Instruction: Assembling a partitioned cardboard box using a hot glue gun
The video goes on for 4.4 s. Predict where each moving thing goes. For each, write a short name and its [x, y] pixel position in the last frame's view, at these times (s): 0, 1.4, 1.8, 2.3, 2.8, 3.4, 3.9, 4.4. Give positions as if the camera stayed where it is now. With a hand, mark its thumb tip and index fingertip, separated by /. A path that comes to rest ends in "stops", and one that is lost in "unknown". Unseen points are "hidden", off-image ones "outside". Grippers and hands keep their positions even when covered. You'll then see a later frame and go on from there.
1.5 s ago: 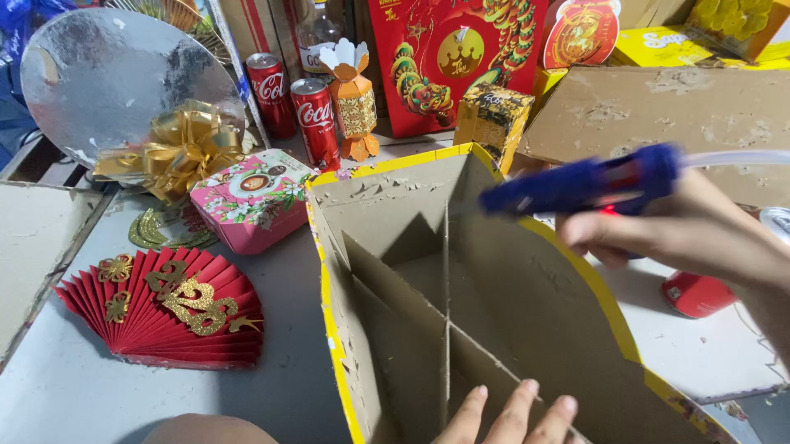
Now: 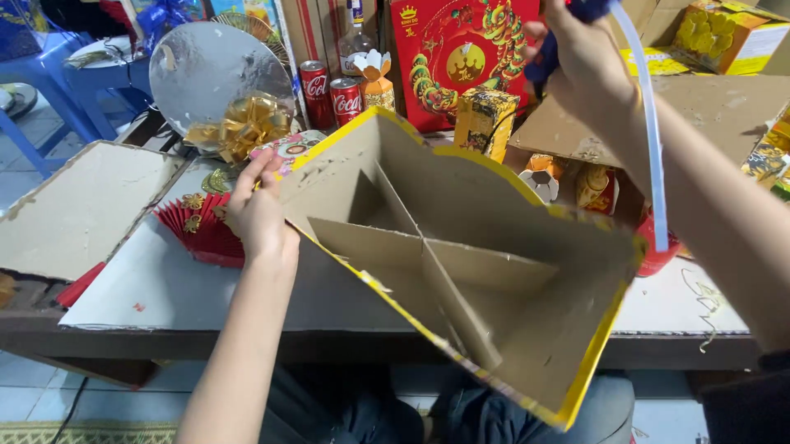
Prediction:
yellow-rimmed partitioned cardboard box: [444, 259] [445, 244] [438, 232] [442, 239] [425, 247] [396, 233] [407, 225] [407, 221]
blue hot glue gun: [562, 31] [589, 35] [582, 26] [532, 120] [562, 58] [598, 33] [538, 65] [487, 167]
left hand: [271, 174]/[269, 154] [373, 337]/[349, 329] [372, 320]/[396, 305] [417, 183]/[429, 165] [373, 181]/[363, 181] [332, 173]/[332, 178] [350, 175]/[398, 172] [364, 222]/[344, 230]
right hand: outside [571, 6]/[577, 8] [549, 42]/[544, 36] [525, 153]/[509, 152] [545, 83]/[547, 71] [575, 47]/[572, 35] [533, 88]/[505, 87] [488, 184]/[497, 175]

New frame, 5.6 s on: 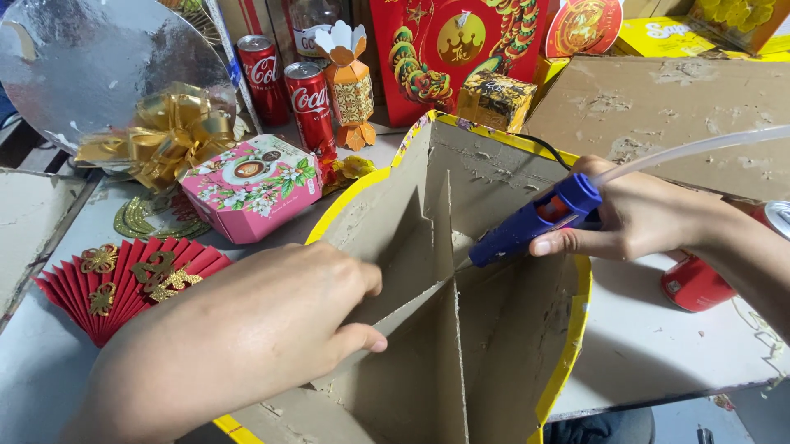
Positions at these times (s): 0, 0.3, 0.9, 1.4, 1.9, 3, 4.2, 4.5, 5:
blue hot glue gun: [537, 220] [539, 219] [540, 195] [547, 204] [559, 131] [515, 138] stops
left hand: [378, 345]/[341, 322] [352, 286]/[347, 216] [715, 141]/[657, 119] [696, 154]/[662, 146] [355, 201]/[366, 156] [315, 216]/[301, 231] [325, 218]/[302, 232] [323, 217]/[297, 226] [322, 216]/[297, 224]
right hand: [544, 251]/[554, 234] [544, 249]/[562, 234] [545, 242]/[516, 209] [551, 248]/[532, 175] [549, 173]/[547, 173] [503, 171]/[501, 152] stops

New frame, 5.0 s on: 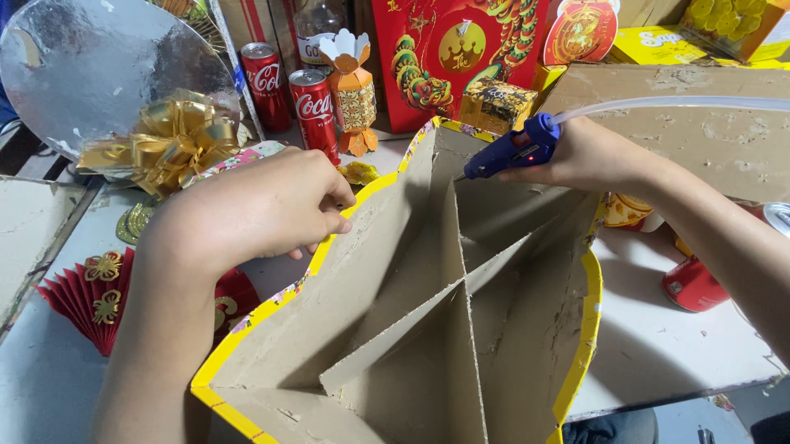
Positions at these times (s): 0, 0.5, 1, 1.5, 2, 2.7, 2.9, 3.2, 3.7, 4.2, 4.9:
right hand: [506, 181]/[508, 161] [505, 180]/[509, 161] [506, 183]/[501, 165] [508, 177]/[503, 157] [507, 174]/[506, 157] [510, 183]/[503, 169] [510, 185]/[497, 170] [509, 186]/[501, 171] [510, 182]/[491, 162] [511, 188]/[507, 175] [515, 186]/[502, 169]

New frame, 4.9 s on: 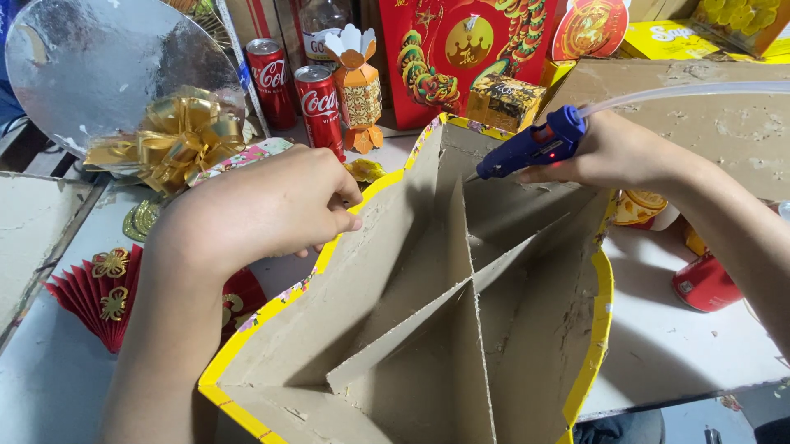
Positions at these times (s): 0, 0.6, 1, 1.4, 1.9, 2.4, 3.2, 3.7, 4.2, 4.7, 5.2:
blue hot glue gun: [535, 143] [530, 152] [538, 142] [536, 148] [533, 150] [534, 152] [516, 157] [526, 156] [526, 155] [532, 151] [526, 161]
left hand: [344, 221]/[309, 229] [348, 223]/[311, 234] [342, 222]/[313, 234] [345, 222]/[311, 234] [347, 222]/[310, 233] [353, 223]/[309, 231] [409, 161]/[426, 104] [400, 187]/[418, 159] [392, 188]/[413, 151] stops
right hand: [523, 184]/[511, 167] [523, 188]/[526, 178] [525, 183]/[513, 166] [525, 188]/[529, 178] [523, 189]/[528, 179] [535, 193]/[545, 189] [507, 201]/[503, 181] [519, 197]/[531, 186] [518, 195]/[531, 182] [525, 193]/[516, 177] [521, 200]/[513, 186]

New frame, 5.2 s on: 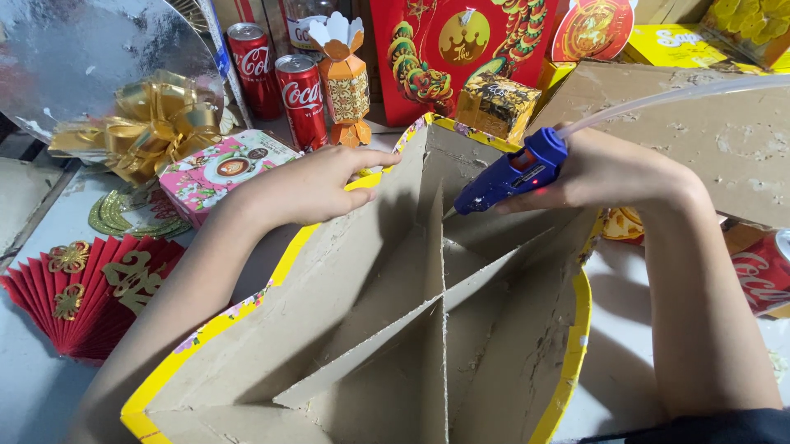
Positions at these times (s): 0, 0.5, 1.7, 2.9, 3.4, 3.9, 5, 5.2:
yellow-rimmed partitioned cardboard box: [402, 307] [402, 307] [399, 307] [404, 307] [403, 307] [404, 308] [407, 327] [407, 327]
blue hot glue gun: [515, 173] [523, 165] [518, 175] [518, 223] [521, 218] [519, 221] [546, 186] [554, 194]
left hand: [369, 193]/[395, 158] [368, 194]/[396, 161] [366, 194]/[394, 166] [368, 195]/[393, 167] [368, 196]/[393, 167] [368, 194]/[395, 169] outside/[727, 113] [718, 156]/[686, 125]
right hand: [507, 214]/[500, 198] [515, 207]/[519, 197] [512, 217]/[499, 197] [525, 282]/[496, 259] [525, 276]/[505, 250] [526, 277]/[504, 251] [537, 249]/[521, 180] [547, 250]/[531, 201]

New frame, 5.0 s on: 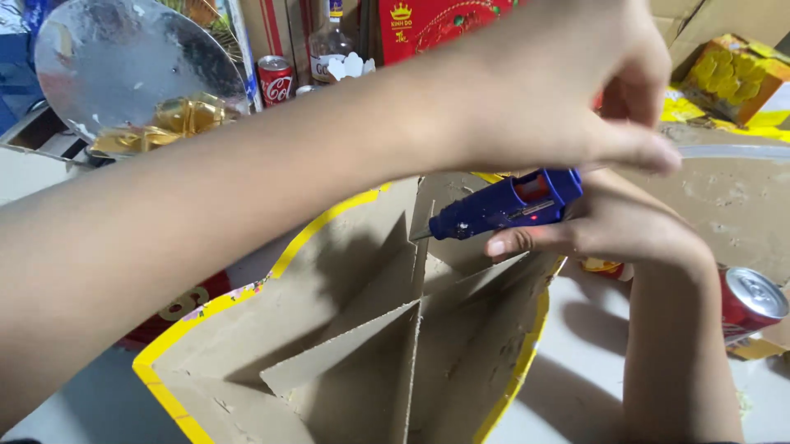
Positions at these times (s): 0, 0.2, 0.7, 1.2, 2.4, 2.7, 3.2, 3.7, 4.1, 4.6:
yellow-rimmed partitioned cardboard box: [377, 318] [377, 318] [377, 318] [377, 318] [388, 310] stops
blue hot glue gun: [510, 205] [516, 212] [522, 211] [543, 186] [497, 237] [496, 237] [501, 228] [494, 235] stops
left hand: [673, 167]/[628, 149] [642, 187]/[610, 159] [650, 179]/[629, 173] [355, 157]/[381, 134] [351, 221]/[368, 191] stops
right hand: [497, 257]/[492, 200] [506, 258]/[500, 218] [510, 261]/[526, 225] [536, 229]/[517, 220] [494, 282]/[518, 238] [493, 281]/[509, 249] [496, 278]/[496, 261] stops

